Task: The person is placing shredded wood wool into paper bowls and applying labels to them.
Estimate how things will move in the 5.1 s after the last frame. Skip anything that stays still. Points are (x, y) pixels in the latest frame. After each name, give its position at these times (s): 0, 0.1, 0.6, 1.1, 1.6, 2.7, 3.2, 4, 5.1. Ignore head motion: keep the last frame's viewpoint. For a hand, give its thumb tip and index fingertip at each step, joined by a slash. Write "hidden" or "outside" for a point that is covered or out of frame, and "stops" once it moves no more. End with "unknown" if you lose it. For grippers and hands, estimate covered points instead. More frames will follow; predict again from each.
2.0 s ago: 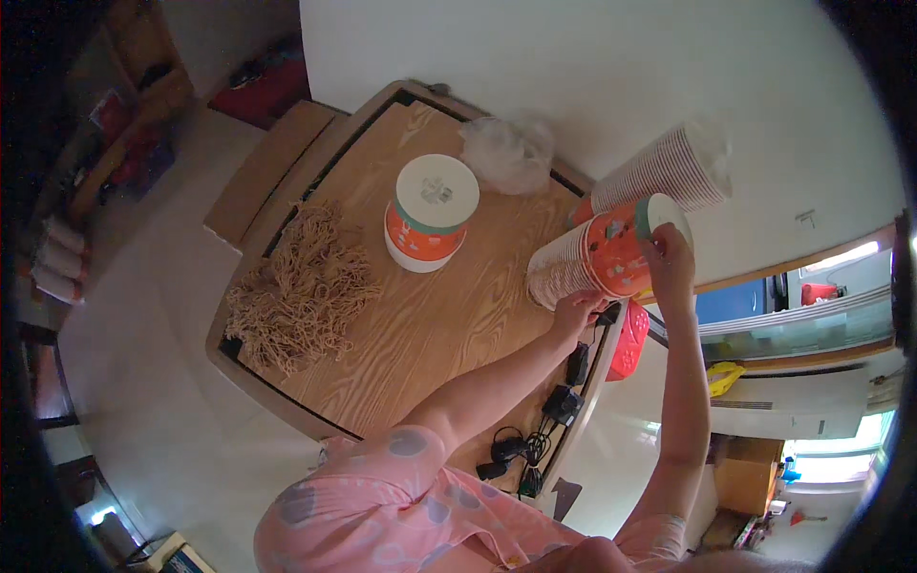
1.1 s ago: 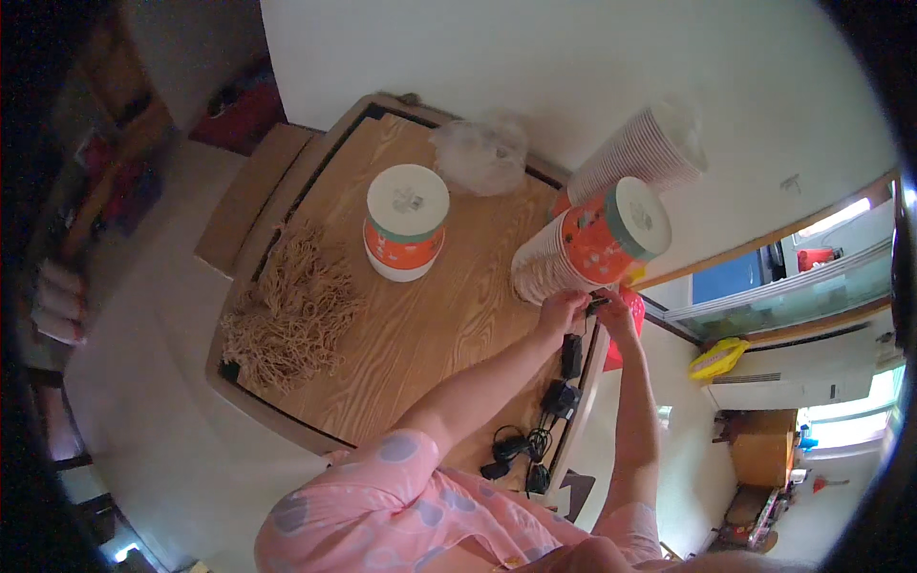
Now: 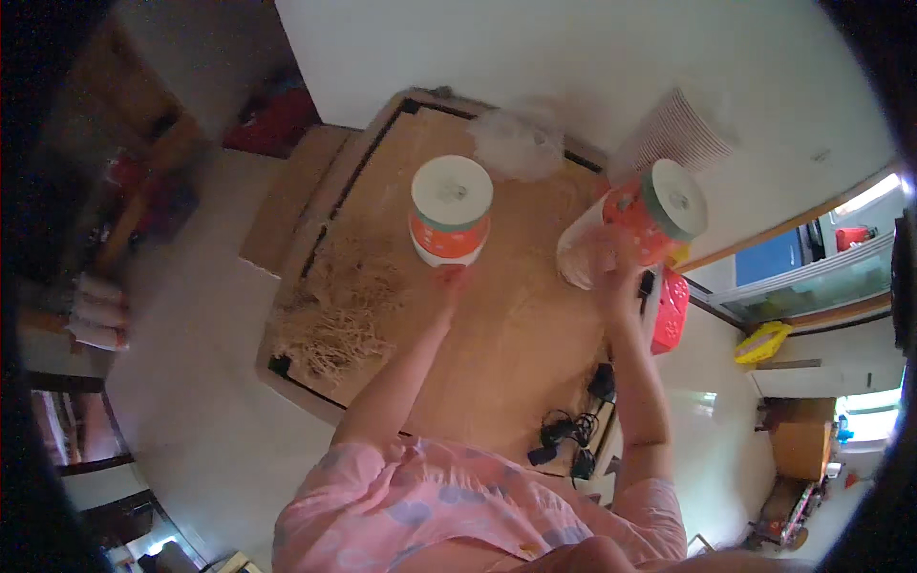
orange and green paper bowl: (451, 206) (451, 206) (443, 216) (455, 210) (439, 276) (453, 383) (453, 383) (453, 383) (441, 356)
piece of tan twine: hidden hidden hidden hidden hidden (346, 358) (357, 416) (455, 444) (577, 404)
left hand: (460, 273)/(460, 270) (415, 258)/(415, 255) (399, 229)/(399, 230) (408, 218)/(410, 222) (395, 235)/(396, 231) (367, 376)/(363, 374) (356, 416)/(357, 411) (361, 374)/(362, 369) (386, 391)/(371, 397)
right hand: (586, 248)/(587, 230) (518, 259)/(518, 246) (489, 237)/(485, 238) (504, 232)/(496, 233) (517, 260)/(509, 261) (433, 415)/(429, 401) (373, 426)/(363, 418) (605, 448)/(587, 441) (604, 380)/(593, 375)

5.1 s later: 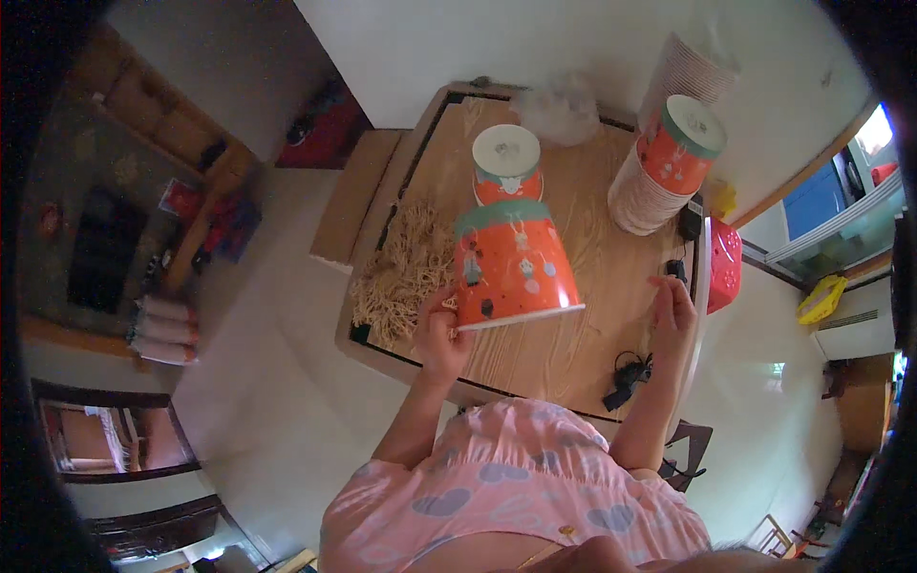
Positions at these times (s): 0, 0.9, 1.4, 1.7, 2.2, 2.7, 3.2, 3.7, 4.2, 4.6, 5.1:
orange and green paper bowl: (513, 266) (479, 280) (486, 284) (508, 283) (524, 278) (525, 279) (525, 283) (534, 344) stops
piece of tan twine: (642, 312) (559, 314) (547, 321) (540, 324) (546, 325) (549, 322) (554, 340) (545, 322) (520, 336) (537, 312) (523, 339)
left hand: (465, 314)/(452, 318) (463, 332)/(463, 335) (471, 335)/(469, 339) (513, 323)/(500, 321) (532, 323)/(520, 316) (534, 318)/(529, 311) (533, 319)/(532, 312) (505, 316)/(501, 315) (514, 325)/(519, 326) (495, 323)/(499, 325) (514, 355)/(519, 334)
right hand: (663, 285)/(652, 282) (553, 320)/(564, 303) (546, 322)/(549, 319) (543, 324)/(550, 321) (548, 327)/(555, 324) (557, 323)/(555, 308) (558, 321)/(564, 302) (563, 314)/(563, 306) (534, 333)/(537, 323) (584, 319)/(578, 311) (530, 341)/(531, 333)

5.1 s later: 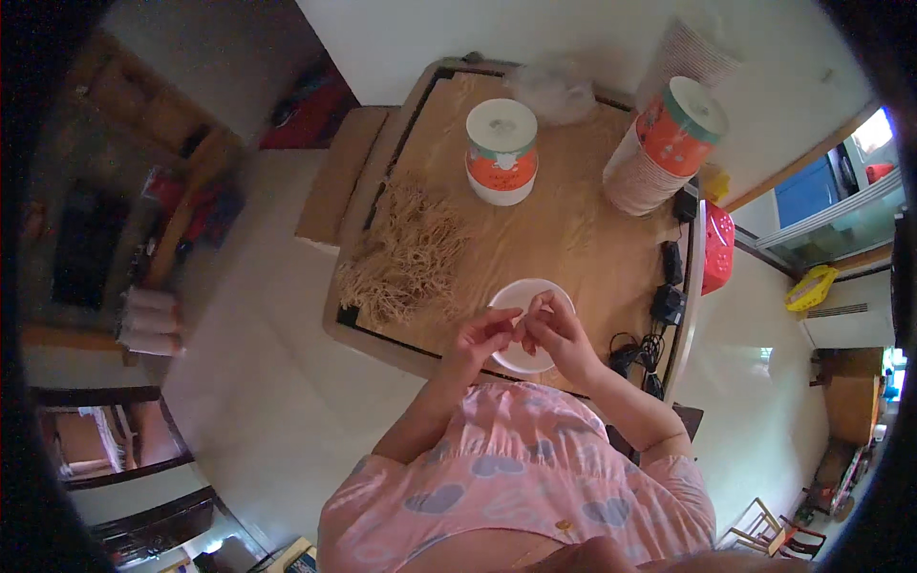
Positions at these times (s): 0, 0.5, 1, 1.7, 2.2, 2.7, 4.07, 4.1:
piece of tan twine: (520, 321) (511, 331) (526, 323) (516, 325) (513, 332) (509, 337) stops
left hand: (511, 338)/(516, 316) (489, 558)/(531, 555) outside (375, 531)/(394, 534) (512, 345)/(511, 319) (505, 338)/(498, 335) stops
right hand: (528, 323)/(529, 315) (522, 322)/(522, 321) (532, 323)/(527, 326) (525, 328)/(518, 330) (522, 334)/(518, 342) (513, 345)/(512, 346) (518, 339)/(523, 341) (518, 339)/(523, 342)

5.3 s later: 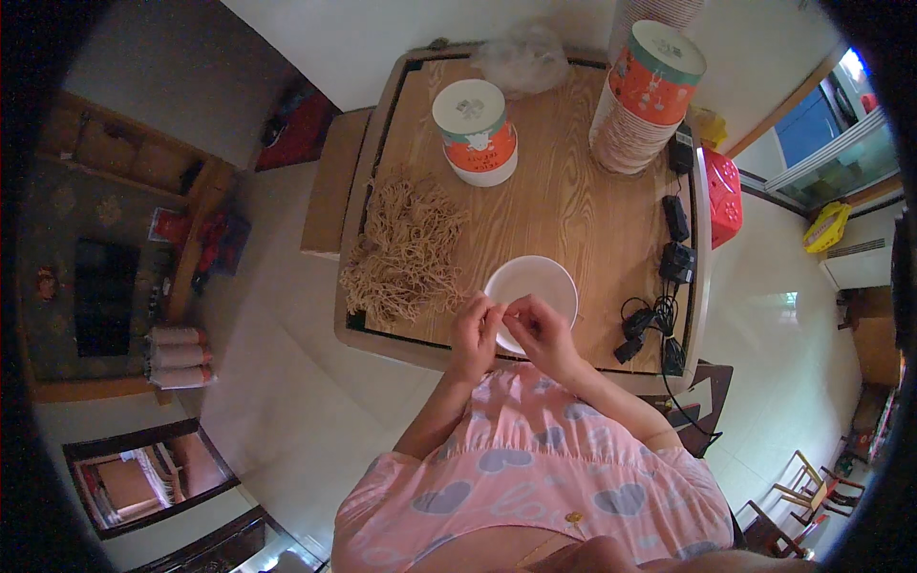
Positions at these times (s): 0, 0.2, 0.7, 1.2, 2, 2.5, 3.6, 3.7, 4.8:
orange and green paper bowl: (530, 304) (530, 304) (529, 305) (530, 307) (547, 311) (547, 311) (552, 315) (554, 315) (557, 331)
piece of tan twine: (503, 309) (497, 297) (508, 295) (505, 289) (519, 292) (516, 290) (480, 327) (481, 329) (556, 274)
left hand: (500, 307)/(496, 315) (487, 289)/(488, 295) (484, 270)/(493, 263) (489, 275)/(501, 265) (495, 291)/(504, 281) (498, 290)/(506, 282) (511, 285)/(514, 285) (512, 286)/(515, 286) (542, 284)/(542, 283)
right hand: (508, 321)/(513, 318) (504, 296)/(508, 299) (507, 277)/(507, 281) (507, 275)/(505, 279) (518, 293)/(517, 296) (516, 288)/(515, 294) (472, 381)/(465, 366) (467, 382)/(460, 369) (545, 257)/(549, 263)

